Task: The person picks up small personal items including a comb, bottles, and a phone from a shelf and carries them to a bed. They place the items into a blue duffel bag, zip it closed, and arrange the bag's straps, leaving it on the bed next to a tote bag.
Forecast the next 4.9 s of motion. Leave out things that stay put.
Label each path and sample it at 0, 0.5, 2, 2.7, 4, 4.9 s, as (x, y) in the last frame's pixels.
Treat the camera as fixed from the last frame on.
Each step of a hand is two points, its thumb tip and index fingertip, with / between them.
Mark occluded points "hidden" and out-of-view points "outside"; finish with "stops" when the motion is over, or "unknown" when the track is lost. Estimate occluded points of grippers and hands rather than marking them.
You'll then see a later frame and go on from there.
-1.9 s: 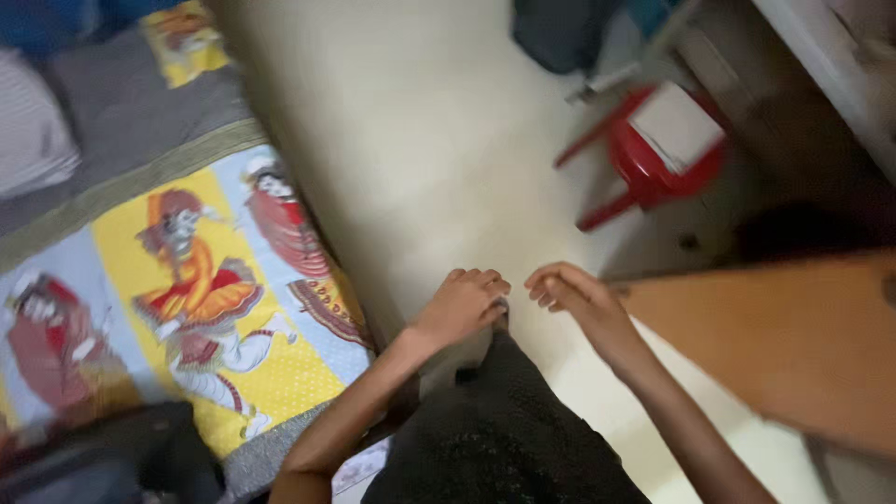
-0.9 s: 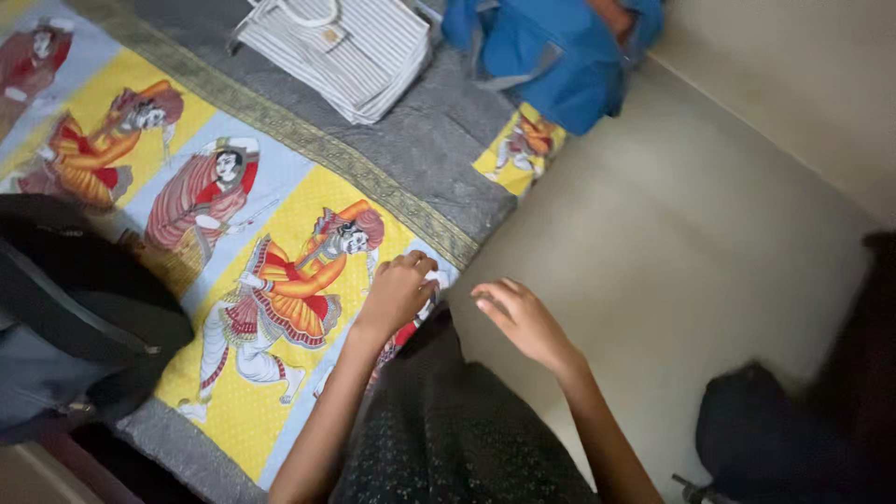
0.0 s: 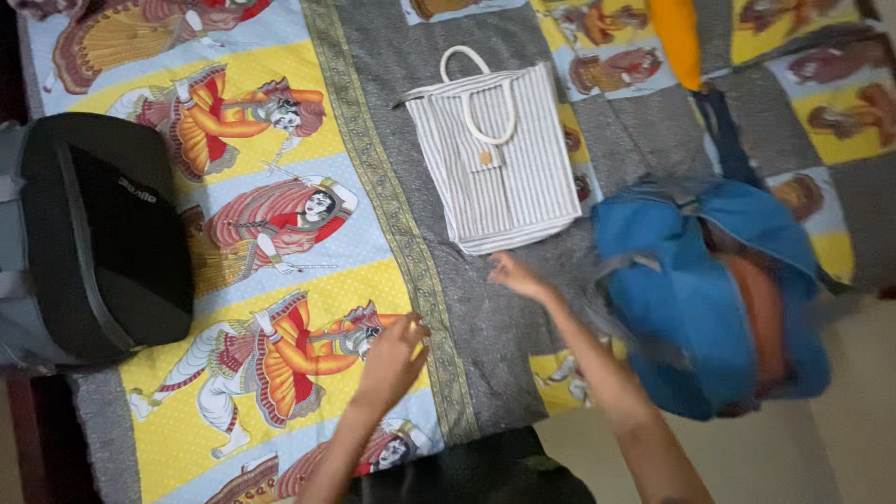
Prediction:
striped tote bag: (493, 157) (496, 160) (538, 220) (546, 227) (508, 302) (88, 368)
left hand: (426, 349)/(426, 332) (410, 339)/(406, 325) (506, 185)/(479, 151) (511, 172)/(480, 178) (470, 256)/(473, 266) outside
right hand: (482, 271)/(482, 252) (478, 167)/(487, 127) (544, 305)/(555, 306) (558, 330)/(565, 317) (578, 283)/(577, 302) (105, 270)/(103, 326)

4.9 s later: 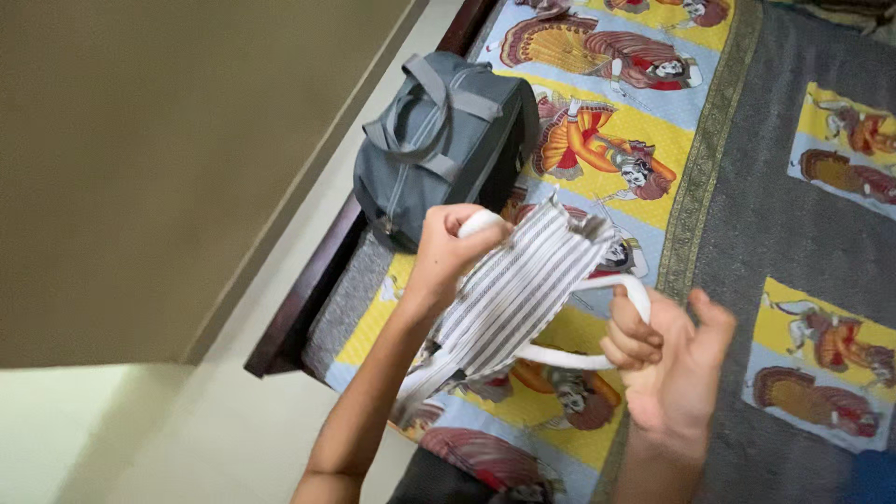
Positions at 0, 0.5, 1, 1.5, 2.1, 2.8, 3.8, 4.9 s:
striped tote bag: (515, 297) (467, 238) (477, 236) (468, 227) (429, 224) stops
blue duffel bag: (876, 479) (876, 479) (876, 479) (876, 479) (876, 479) outside outside outside
left hand: (506, 232)/(507, 235) (436, 177)/(424, 176) (454, 189)/(423, 155) (492, 276)/(493, 252) (659, 488)/(665, 467) outside outside (682, 441)/(706, 425)
right hand: (701, 286)/(626, 305) (500, 159)/(493, 180) (457, 152)/(451, 169) (632, 387)/(626, 391) outside outside outside outside

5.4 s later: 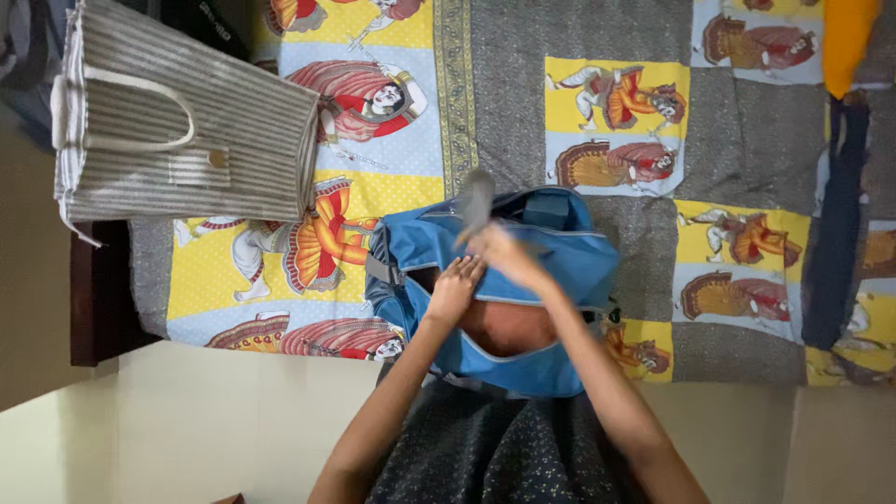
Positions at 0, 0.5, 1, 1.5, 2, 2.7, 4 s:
blue duffel bag: (497, 287) (501, 294) (506, 304) (514, 308) (509, 309) (495, 311) (466, 321)
left hand: (479, 275)/(491, 248) (460, 231)/(451, 218) (454, 248)/(447, 216) (448, 223)/(449, 218) (452, 212)/(455, 214) (449, 210)/(453, 200) (546, 209)/(547, 198)
right hand: (469, 250)/(467, 244) (529, 344)/(531, 341) (435, 215)/(454, 208) (447, 210)/(454, 211) (459, 196)/(458, 196) (544, 196)/(554, 196) (553, 196)/(557, 202)

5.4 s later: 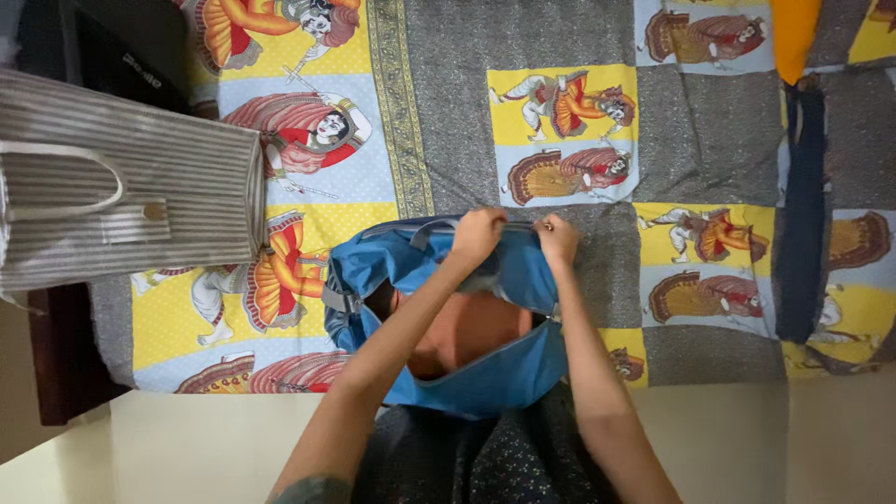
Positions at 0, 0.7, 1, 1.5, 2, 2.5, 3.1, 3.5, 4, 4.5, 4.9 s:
left hand: (501, 214)/(506, 216) (518, 225)/(516, 229) (497, 238)/(496, 224) (487, 247)/(503, 218) (506, 226)/(511, 223) (505, 225)/(508, 220) (503, 228)/(505, 213) (468, 309)/(459, 276) (407, 319)/(396, 289) (383, 268)/(394, 249) (353, 276)/(351, 271)
right hand: (526, 207)/(535, 212) (526, 217)/(537, 225) (523, 222)/(533, 233) (502, 214)/(518, 224) (520, 217)/(528, 228) (546, 235)/(556, 249) (555, 236)/(566, 235) (525, 251)/(534, 237) (515, 293)/(503, 280) (451, 267)/(429, 248) (388, 240)/(383, 233)

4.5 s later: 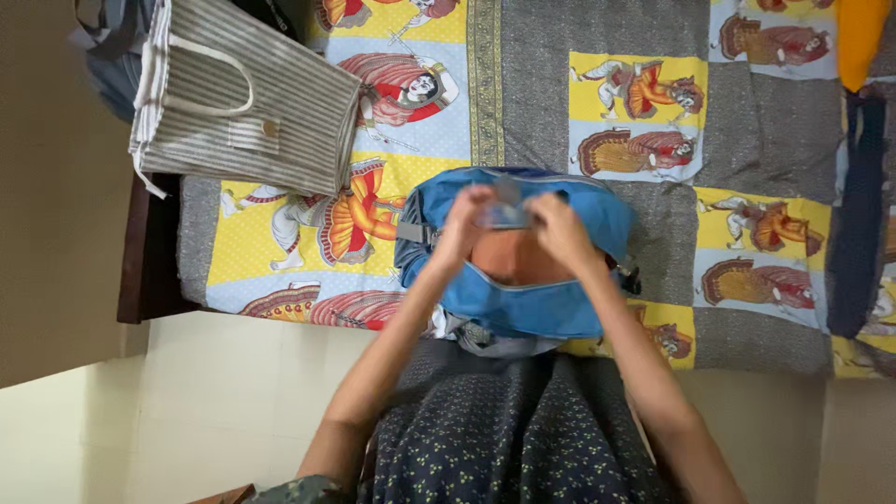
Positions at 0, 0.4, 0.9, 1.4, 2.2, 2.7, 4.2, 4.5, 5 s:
left hand: (480, 197)/(492, 183) (434, 219)/(431, 215) (436, 238)/(443, 203) (422, 251)/(425, 223) (421, 251)/(423, 224) (416, 250)/(420, 227) (453, 244)/(462, 235) (535, 267)/(548, 254) (539, 260)/(547, 251)
right hand: (534, 212)/(520, 189) (480, 181)/(475, 175) (423, 250)/(426, 239) (406, 254)/(417, 244) (423, 234)/(427, 235) (483, 255)/(493, 256) (569, 264)/(572, 266) (555, 255)/(553, 258) (546, 253)/(551, 262)

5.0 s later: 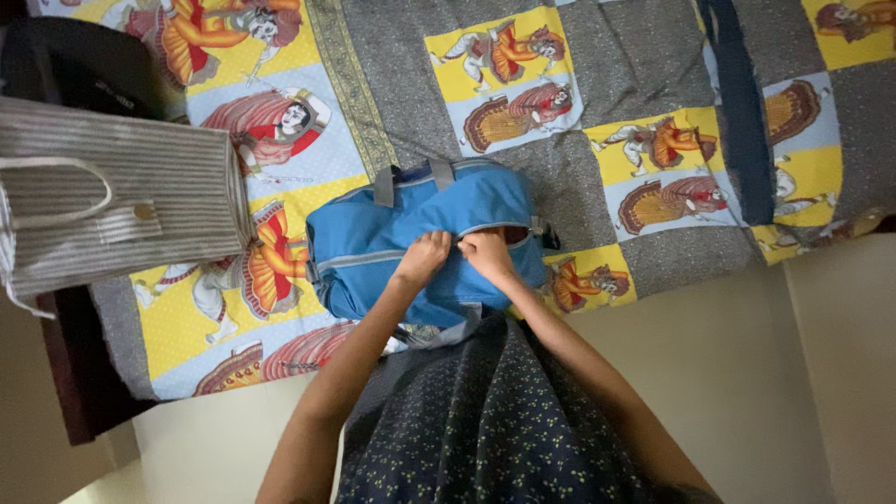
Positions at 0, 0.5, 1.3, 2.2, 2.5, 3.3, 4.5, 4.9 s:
left hand: (447, 245)/(450, 235) (432, 256)/(446, 238) (335, 311)/(337, 283) (291, 227)/(301, 225) (279, 242)/(294, 238) (362, 181)/(360, 179) (387, 265)/(394, 260) (388, 239)/(412, 257)
right hand: (448, 237)/(457, 244) (530, 223)/(539, 228) (496, 300)/(465, 286) (457, 283)/(454, 275) (455, 263)/(453, 257) (449, 157)/(472, 138) (433, 319)/(414, 300) (405, 199)/(394, 186)

